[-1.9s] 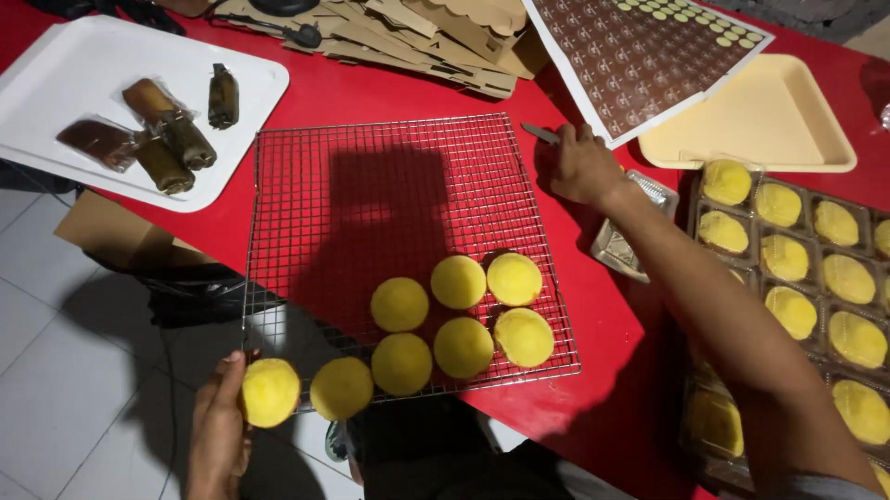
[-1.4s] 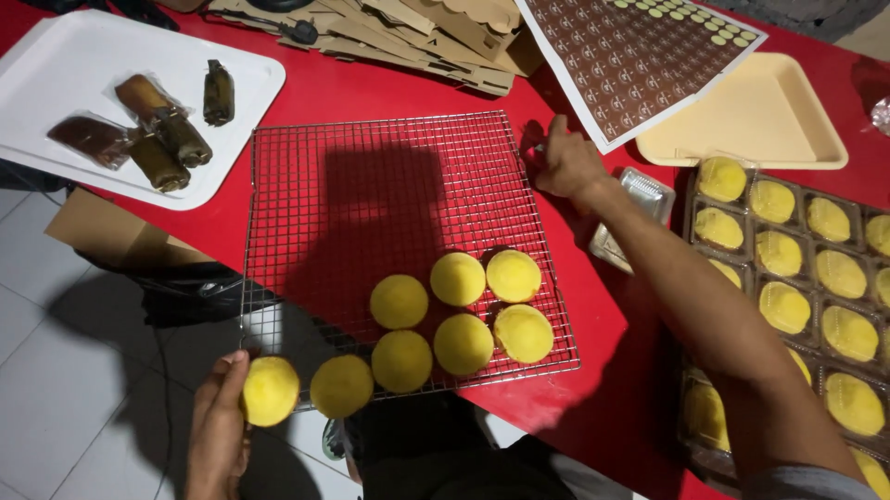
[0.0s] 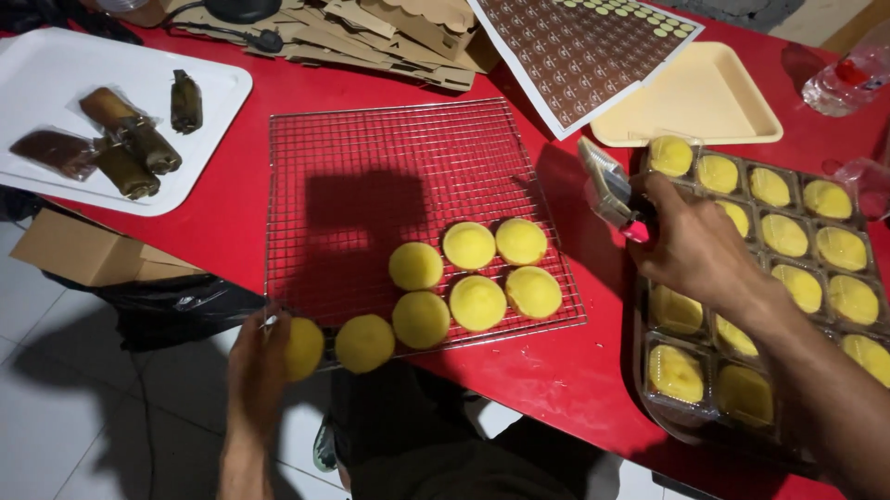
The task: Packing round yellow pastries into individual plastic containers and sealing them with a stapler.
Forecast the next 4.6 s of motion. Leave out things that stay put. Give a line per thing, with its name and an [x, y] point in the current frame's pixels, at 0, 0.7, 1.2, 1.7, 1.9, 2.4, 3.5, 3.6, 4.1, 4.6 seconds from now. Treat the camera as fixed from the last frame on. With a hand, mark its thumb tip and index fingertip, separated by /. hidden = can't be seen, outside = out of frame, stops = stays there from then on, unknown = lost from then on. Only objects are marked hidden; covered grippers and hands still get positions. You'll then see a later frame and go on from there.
wire cooling rack: [414, 225] [428, 225] [455, 217] [448, 214] [447, 212] [451, 213] [458, 211] [458, 211] [456, 202] [459, 190]
yellow-handled knife: hidden hidden hidden [294, 199] [283, 203] [422, 145] [453, 148] stops
pink stapler: [636, 226] [584, 211] [464, 214] [463, 182] [463, 169] [463, 143] [499, 131] stops
stack of clear plastic containers: [609, 187] [546, 158] [435, 168] [342, 169] [337, 175] [345, 169] [345, 169] [345, 169] [345, 169] [353, 146]
left hand: [281, 313]/[284, 303] [305, 312]/[291, 294] [345, 307]/[333, 285] [314, 290]/[309, 282] [310, 292]/[308, 283] [321, 300]/[317, 285] [328, 332]/[320, 318] [325, 330]/[317, 318] [321, 303]/[315, 289] [331, 228]/[308, 212]
right hand: [643, 253]/[641, 193] [604, 225]/[581, 179] [489, 216]/[461, 191] [356, 226]/[340, 190] [378, 218]/[353, 193] [467, 164]/[451, 150] [510, 155]/[504, 122] [515, 162]/[515, 136] [498, 168]/[489, 159] [355, 198]/[349, 195]

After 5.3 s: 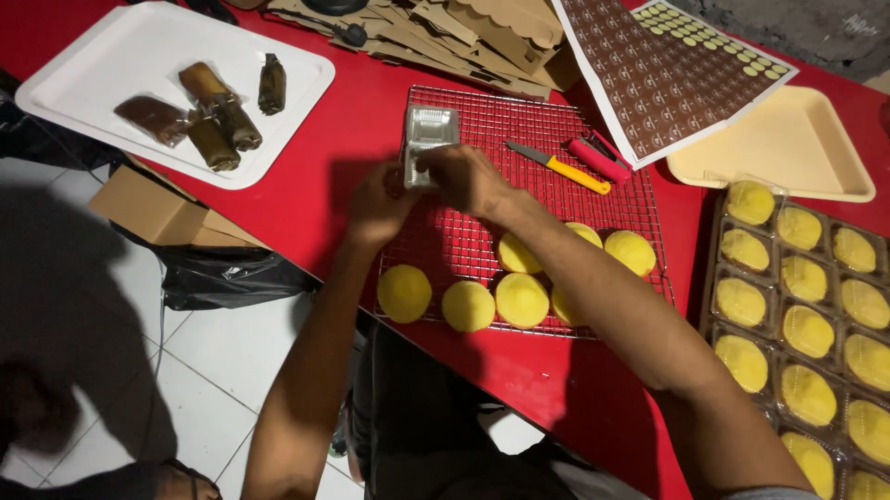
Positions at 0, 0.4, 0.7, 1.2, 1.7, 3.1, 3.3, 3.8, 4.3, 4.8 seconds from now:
yellow-handled knife: [556, 165] [556, 165] [556, 165] [556, 165] [556, 165] [556, 165] [556, 165] [559, 193] [457, 341] [450, 290]
stack of clear plastic containers: [431, 144] [440, 150] [460, 144] [466, 158] stops
clear plastic clamshell container: hidden hidden hidden [470, 94] [539, 69] [472, 246] [470, 249] [358, 261] [312, 296] [328, 311]
left hand: [423, 190]/[406, 170] [412, 189]/[409, 168] [439, 156]/[420, 177] [440, 149]/[429, 128] [467, 115]/[497, 137] [420, 243]/[495, 245] [418, 249]/[496, 249] [308, 282]/[365, 264] [267, 317]/[326, 288] [287, 324]/[333, 295]
right hand: [425, 197]/[420, 178] [463, 147]/[448, 128] [484, 128]/[461, 120] [524, 75]/[496, 73] [617, 95]/[584, 79] [583, 188]/[589, 168] [579, 185]/[591, 151] [571, 206]/[559, 168] [493, 264]/[478, 241] [498, 261]/[486, 252]

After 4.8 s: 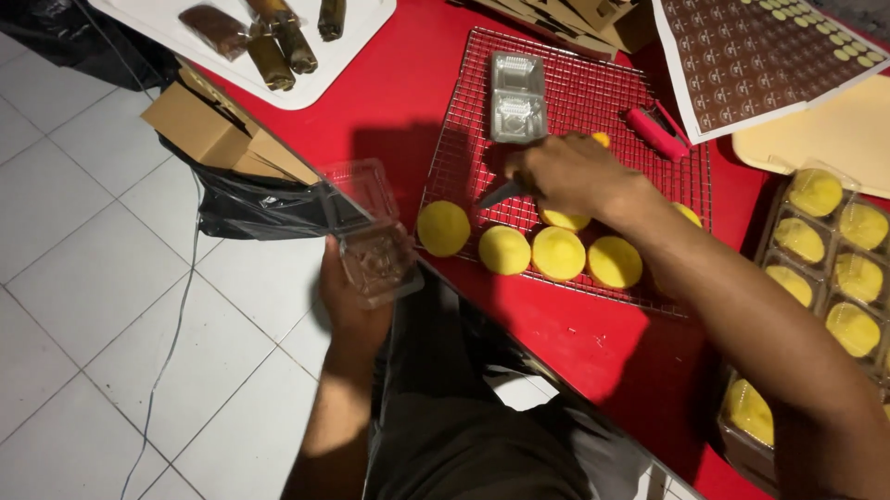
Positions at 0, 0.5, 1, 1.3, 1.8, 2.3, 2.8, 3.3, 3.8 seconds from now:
yellow-handled knife: [531, 178] [525, 191] [518, 187] [516, 191] [559, 170] [723, 203] [761, 240] [756, 243] [738, 248]
clear plastic clamshell container: [370, 232] [377, 233] [382, 231] [388, 229] [424, 187] [592, 178] [646, 203] [647, 223] [646, 211]
round yellow pastry: [442, 228] [442, 228] [444, 225] [448, 226] [490, 191] [675, 204] [709, 249] [723, 247] [677, 253]
left hand: [329, 238]/[376, 217] [341, 240]/[376, 221] [346, 236]/[377, 216] [352, 232]/[381, 215] [392, 184]/[422, 167] [538, 160]/[614, 164] [601, 193]/[643, 203] [616, 198]/[638, 216] [600, 200]/[646, 214]
right hand: [543, 207]/[532, 198] [494, 217]/[505, 203] [457, 217]/[487, 200] [461, 233]/[490, 211] [506, 193]/[534, 181] [687, 211]/[700, 220] [723, 260]/[753, 254] [739, 247]/[703, 260] [691, 271]/[722, 261]

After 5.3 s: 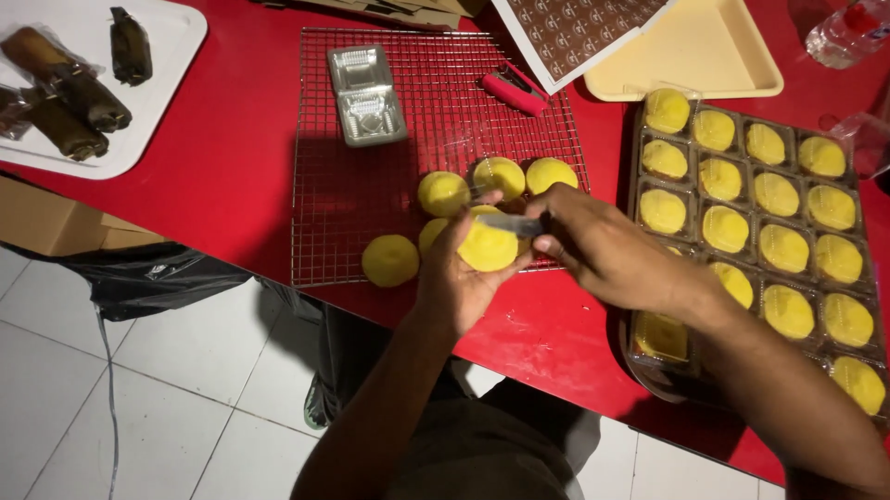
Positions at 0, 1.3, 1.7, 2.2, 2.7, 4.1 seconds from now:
yellow-handled knife: [535, 228] [480, 109] [482, 130] stops
clear plastic clamshell container: [488, 222] [460, 256] [476, 232] [491, 245] [492, 256] [432, 237]
round yellow pastry: [487, 239] [466, 281] [475, 258] [489, 247] [491, 256] [434, 261]
left hand: [470, 205]/[496, 196] [412, 228]/[467, 219] [424, 211]/[482, 206] [444, 187]/[508, 188] [498, 253]/[514, 216] [368, 214]/[437, 210]
right hand: [530, 240]/[529, 229] [458, 127]/[453, 108] [502, 166]/[500, 189] [504, 282]/[508, 258] [504, 300]/[509, 265] [491, 106]/[483, 83]

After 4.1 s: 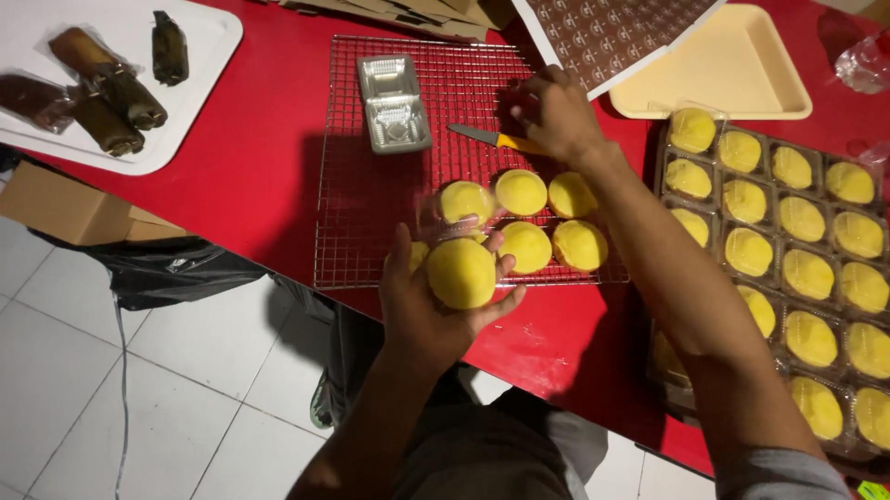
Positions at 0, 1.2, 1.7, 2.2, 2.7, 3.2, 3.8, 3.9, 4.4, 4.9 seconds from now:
pink stapler: [526, 100] [528, 96] [600, 130] [641, 320] [634, 320] [630, 319] [601, 340] [599, 341] [587, 342] [585, 338]
clear plastic clamshell container: [460, 250] [488, 267] [501, 246] [544, 278] [538, 283] [535, 279] [527, 277] stops
round yellow pastry: [460, 274] [483, 264] [497, 246] [541, 277] [534, 284] [532, 280] [523, 278] stops
left hand: [399, 225]/[466, 224] [488, 273]/[497, 226] [498, 248]/[513, 217] [548, 274]/[534, 242] [568, 315]/[528, 247] [568, 309]/[525, 243] [564, 306]/[517, 242] stops
right hand: [518, 121]/[512, 98] [524, 129]/[536, 90] [597, 133]/[589, 110] [586, 316]/[595, 296] [565, 316]/[580, 305] [562, 317]/[582, 299] [637, 321]/[573, 293] [633, 325]/[569, 297] [614, 334]/[556, 307] [610, 335]/[552, 309]

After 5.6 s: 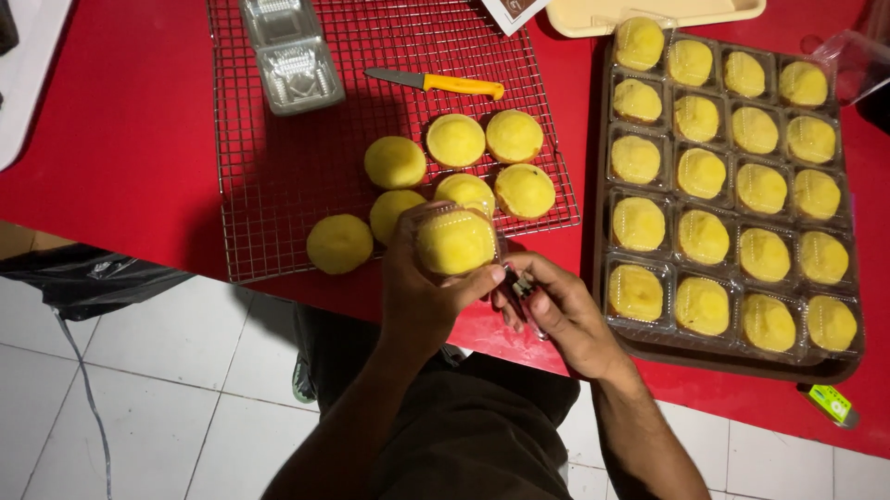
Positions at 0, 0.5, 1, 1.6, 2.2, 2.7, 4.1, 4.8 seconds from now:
pink stapler: [523, 296] [518, 292] [520, 294] [544, 301] [586, 259] [527, 311] [556, 281] [554, 287]
clear plastic clamshell container: [460, 242] [470, 246] [474, 247] [461, 239] [494, 274] [451, 240] [466, 246] [469, 249]
round yellow pastry: [456, 243] [465, 248] [470, 249] [457, 239] [490, 274] [449, 240] [462, 247] [463, 251]
left hand: [500, 268]/[448, 202] [499, 276]/[452, 209] [511, 281]/[462, 213] [510, 259]/[455, 207] [529, 303]/[480, 243] [499, 254]/[449, 214] [507, 274]/[439, 201] [519, 283]/[447, 210]
right hand: [537, 300]/[493, 278] [517, 296]/[500, 294] [511, 290]/[500, 292] [575, 279]/[518, 259] [539, 257]/[552, 228] [538, 303]/[488, 264] [503, 278]/[528, 244] [511, 282]/[529, 246]

